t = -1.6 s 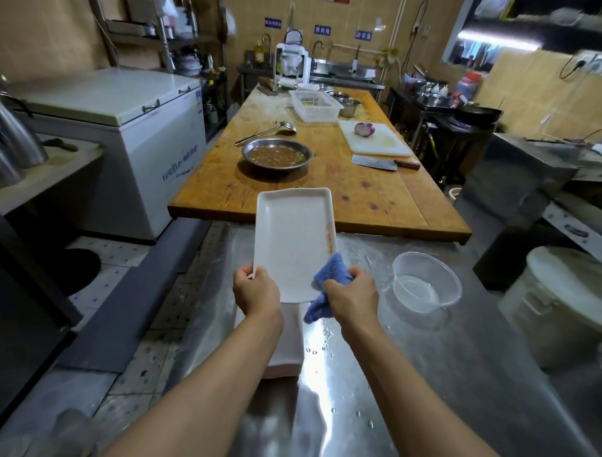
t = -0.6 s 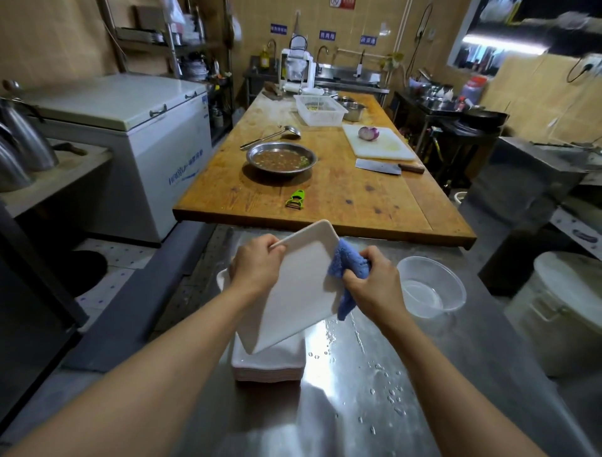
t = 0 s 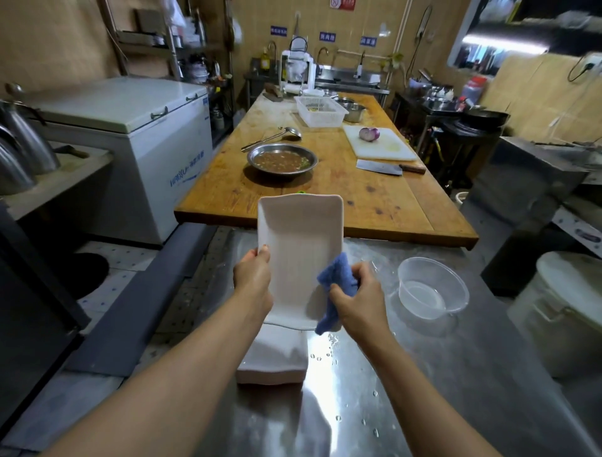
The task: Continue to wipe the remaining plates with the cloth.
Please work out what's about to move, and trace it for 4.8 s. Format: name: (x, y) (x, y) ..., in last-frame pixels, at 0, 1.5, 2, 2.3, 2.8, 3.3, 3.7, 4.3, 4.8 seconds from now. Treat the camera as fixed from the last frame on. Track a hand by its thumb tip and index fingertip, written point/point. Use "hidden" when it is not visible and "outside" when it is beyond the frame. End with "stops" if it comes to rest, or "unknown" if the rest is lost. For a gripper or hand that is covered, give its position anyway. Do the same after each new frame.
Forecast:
blue cloth: (336, 287) (293, 276) (321, 256) (310, 286) (381, 338) (484, 398) (542, 431) (523, 394) (430, 356)
rectangular white plate with red underside: (299, 261) (300, 286) (294, 294) (290, 283) (335, 288) (406, 333) (465, 375) (453, 377) (459, 376)
left hand: (265, 247)/(274, 253) (285, 277)/(298, 258) (276, 288)/(286, 258) (275, 276)/(279, 254) (318, 312)/(336, 282) (386, 356)/(432, 350) (433, 369)/(420, 340) (416, 388)/(410, 373) (361, 355)/(353, 334)
right hand: (333, 287)/(341, 280) (296, 292)/(287, 267) (327, 263)/(323, 241) (320, 300)/(310, 283) (387, 324)/(383, 311) (466, 362)/(467, 368) (525, 402)/(516, 392) (517, 394)/(519, 397) (424, 350)/(427, 340)

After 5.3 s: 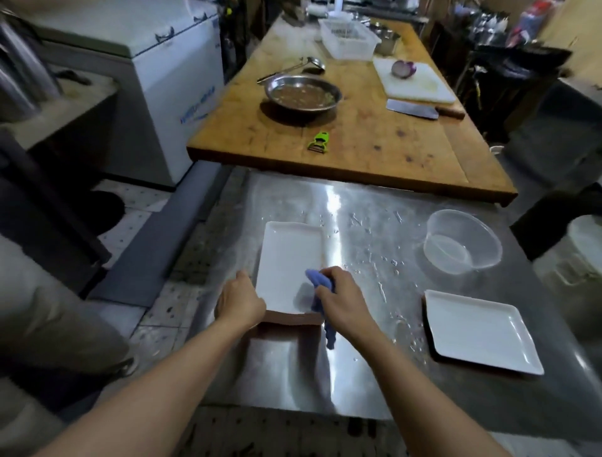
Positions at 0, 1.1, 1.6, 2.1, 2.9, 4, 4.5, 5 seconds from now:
blue cloth: (321, 294) (274, 240) (305, 237) (276, 292) (329, 275) (332, 279) (349, 170) (393, 185)
rectangular white plate with red underside: (291, 267) (291, 267) (291, 267) (291, 267) (292, 268) (293, 262) (304, 247) (324, 237)
left hand: (256, 297)/(246, 278) (266, 278)/(256, 276) (257, 280)/(257, 277) (264, 280)/(257, 282) (254, 281)/(253, 282) (262, 259)/(265, 259) (275, 212)/(281, 214) (282, 196)/(290, 197)
right hand: (324, 290)/(315, 286) (279, 247)/(275, 246) (310, 243)/(308, 240) (288, 302)/(278, 301) (343, 283)/(336, 283) (343, 277)/(334, 278) (356, 186)/(352, 172) (392, 189)/(394, 187)

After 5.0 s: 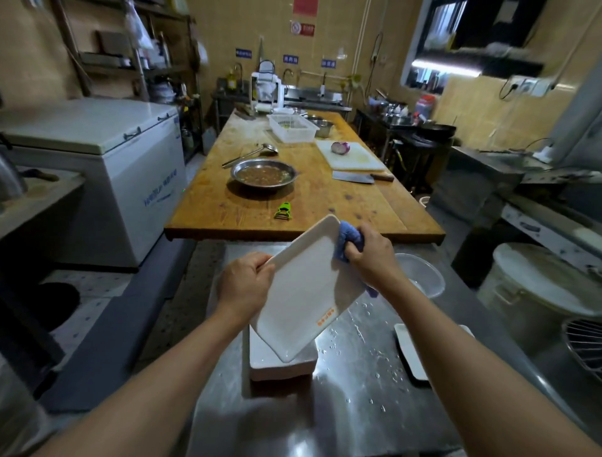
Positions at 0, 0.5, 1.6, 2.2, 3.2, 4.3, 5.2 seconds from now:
blue cloth: (350, 241) (359, 273) (420, 271) (421, 285) (367, 295) (399, 308) (523, 372)
rectangular white plate with red underside: (306, 287) (334, 253) (361, 276) (366, 259) (355, 290) (359, 296) (444, 332)
left hand: (271, 259)/(276, 260) (293, 252)/(305, 255) (315, 238)/(321, 250) (311, 245)/(324, 270) (338, 266)/(348, 254) (338, 270)/(346, 260) (462, 343)/(473, 337)
right hand: (349, 244)/(351, 242) (359, 263)/(362, 264) (417, 267)/(414, 265) (420, 278)/(420, 272) (369, 315)/(357, 292) (406, 319)/(395, 302) (534, 359)/(528, 355)

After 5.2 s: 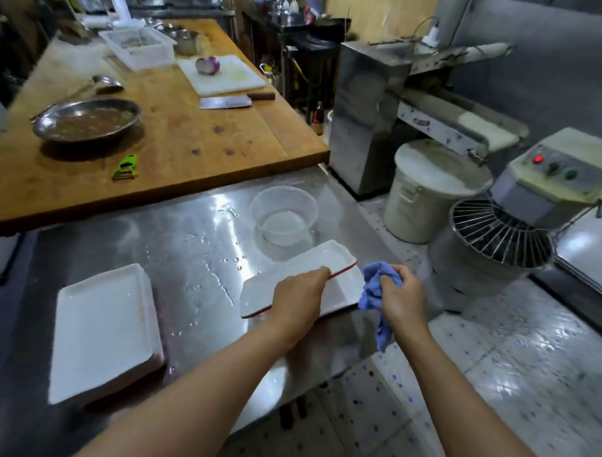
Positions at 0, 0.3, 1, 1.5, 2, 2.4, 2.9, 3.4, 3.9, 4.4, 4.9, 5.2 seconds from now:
blue cloth: (375, 294) (386, 295) (390, 292) (336, 283) (178, 318) (105, 340) (92, 356) (73, 317) (115, 284) (107, 357) (77, 366) (111, 347)
rectangular white plate with red underside: (296, 276) (314, 281) stops
rectangular white plate with red underside: (102, 332) (102, 332) (102, 332) (102, 332) (102, 332) (102, 332) (102, 332) (102, 332) (102, 332) (102, 332) (101, 321) (94, 322)
left hand: (313, 285)/(325, 273) (338, 289)/(342, 285) (344, 296)/(345, 295) (296, 293)/(282, 264) (97, 355)/(64, 331) (58, 383)/(37, 366) (42, 396)/(56, 367) (66, 366)/(47, 369) (62, 366)/(54, 364) (62, 367)/(57, 362) (58, 361)/(42, 366) (45, 366)/(54, 353)
right hand: (386, 277)/(380, 275) (396, 278)/(390, 276) (399, 273)/(394, 269) (342, 264)/(335, 260) (180, 303)/(157, 295) (108, 332)/(98, 336) (110, 372)/(107, 373) (81, 327)/(83, 328) (120, 292)/(123, 287) (116, 362)/(111, 362) (93, 371)/(86, 377) (119, 358)/(118, 360)

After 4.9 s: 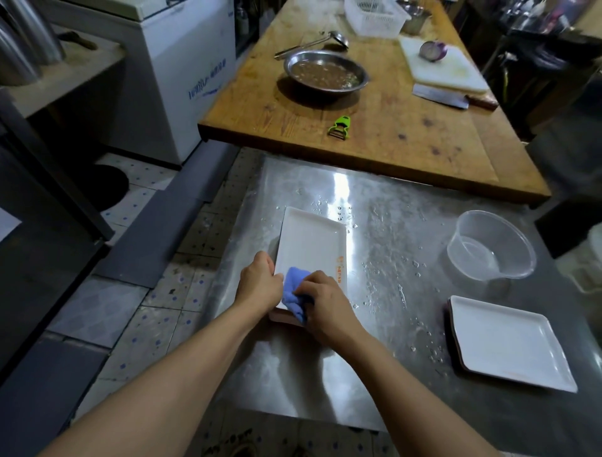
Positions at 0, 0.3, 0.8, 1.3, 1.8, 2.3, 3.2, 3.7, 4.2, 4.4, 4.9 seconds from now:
blue cloth: (294, 290) (333, 293) (402, 171) (413, 195) (448, 226) (419, 280) (413, 281) (401, 221) (440, 219) (440, 258) (444, 290)
rectangular white plate with red underside: (312, 261) (308, 258) (345, 236) (364, 254) (373, 238) (378, 204) (383, 224) (404, 276) (412, 268) (385, 249) (395, 233)
left hand: (274, 274)/(270, 274) (271, 275)/(277, 267) (292, 221)/(308, 221) (319, 218)/(326, 222) (325, 234)/(335, 233) (333, 233)/(333, 222) (387, 250)/(400, 240) (403, 281)/(418, 272) (416, 287)/(416, 260) (382, 258)/(391, 241) (400, 251)/(407, 239)
right hand: (305, 302)/(297, 303) (337, 307)/(335, 309) (425, 173)/(412, 162) (413, 177)/(414, 173) (463, 204)/(462, 210) (425, 263)/(426, 262) (416, 313)/(413, 271) (413, 244)/(398, 203) (451, 223)/(440, 200) (452, 260)/(437, 251) (443, 311)/(446, 276)

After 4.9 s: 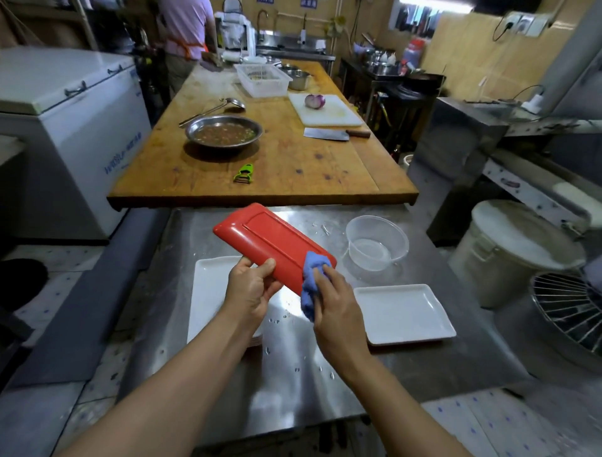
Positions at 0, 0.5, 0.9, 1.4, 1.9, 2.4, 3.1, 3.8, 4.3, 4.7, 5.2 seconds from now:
blue cloth: (313, 281) (422, 309) (475, 323) (481, 329) (470, 325) (384, 298) (238, 306) (203, 315) (205, 277) (236, 279) (229, 337)
rectangular white plate with red underside: (274, 248) (360, 236) (396, 292) (396, 308) (394, 309) (406, 311) stops
left hand: (274, 260)/(274, 249) (353, 258)/(358, 257) (398, 299)/(403, 297) (415, 323)/(413, 321) (413, 334)/(412, 327) (341, 302)/(333, 276) (194, 330)/(188, 313) (194, 335)/(190, 319) (199, 311)/(188, 308) (192, 315)/(188, 311) (191, 315)/(186, 310)
right hand: (315, 298)/(313, 270) (428, 293)/(423, 287) (489, 308)/(488, 305) (494, 316)/(495, 312) (482, 309)/(483, 306) (393, 282)/(390, 279) (245, 293)/(237, 296) (205, 329)/(198, 326) (205, 283)/(206, 277) (237, 288)/(239, 280) (238, 336)/(226, 336)

